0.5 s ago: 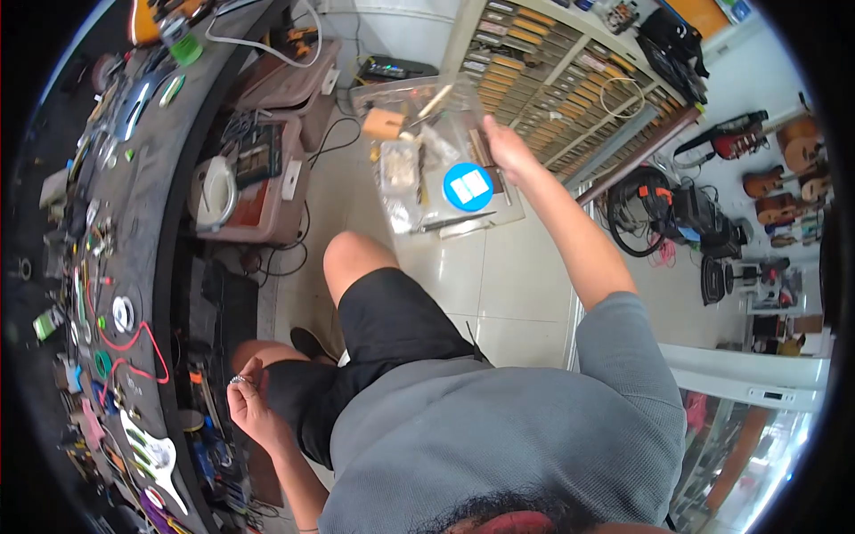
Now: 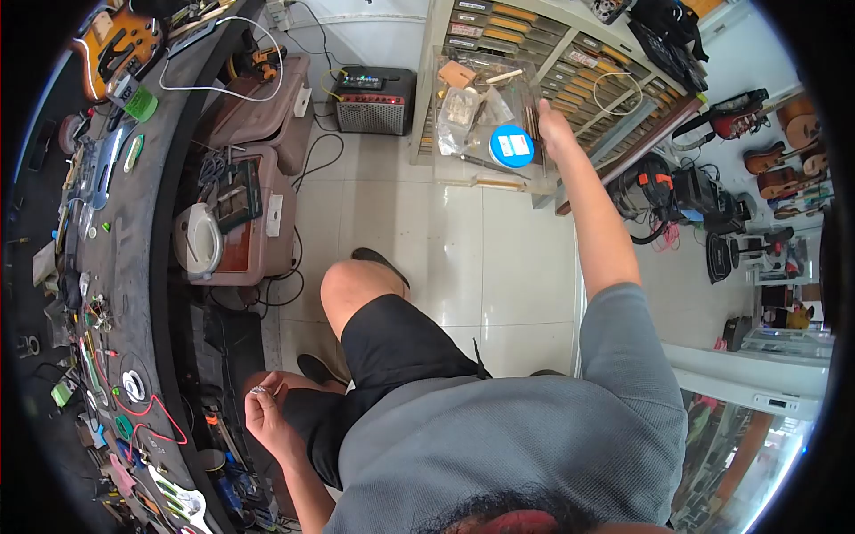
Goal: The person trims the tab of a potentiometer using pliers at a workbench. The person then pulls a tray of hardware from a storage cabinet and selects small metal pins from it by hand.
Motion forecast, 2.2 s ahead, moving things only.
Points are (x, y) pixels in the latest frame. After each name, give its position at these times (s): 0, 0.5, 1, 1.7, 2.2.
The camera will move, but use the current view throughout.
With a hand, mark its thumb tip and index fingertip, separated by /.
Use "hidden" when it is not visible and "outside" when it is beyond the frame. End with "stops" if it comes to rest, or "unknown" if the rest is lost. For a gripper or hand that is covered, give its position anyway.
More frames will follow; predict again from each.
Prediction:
clear plastic drawer tray of hardware: (488, 123) (495, 126) (487, 117) (499, 94) (499, 73)
bunch of small metal pins: (261, 391) (275, 371) (289, 361) (315, 287) (370, 196)
left hand: (258, 389)/(270, 381) (273, 368)/(286, 362) (287, 360)/(297, 356) (315, 287)/(331, 286) (375, 188)/(391, 199)
right hand: (541, 97)/(536, 115) (547, 102)/(538, 117) (543, 90)/(537, 107) (488, 136)/(491, 144) (466, 110)/(473, 93)

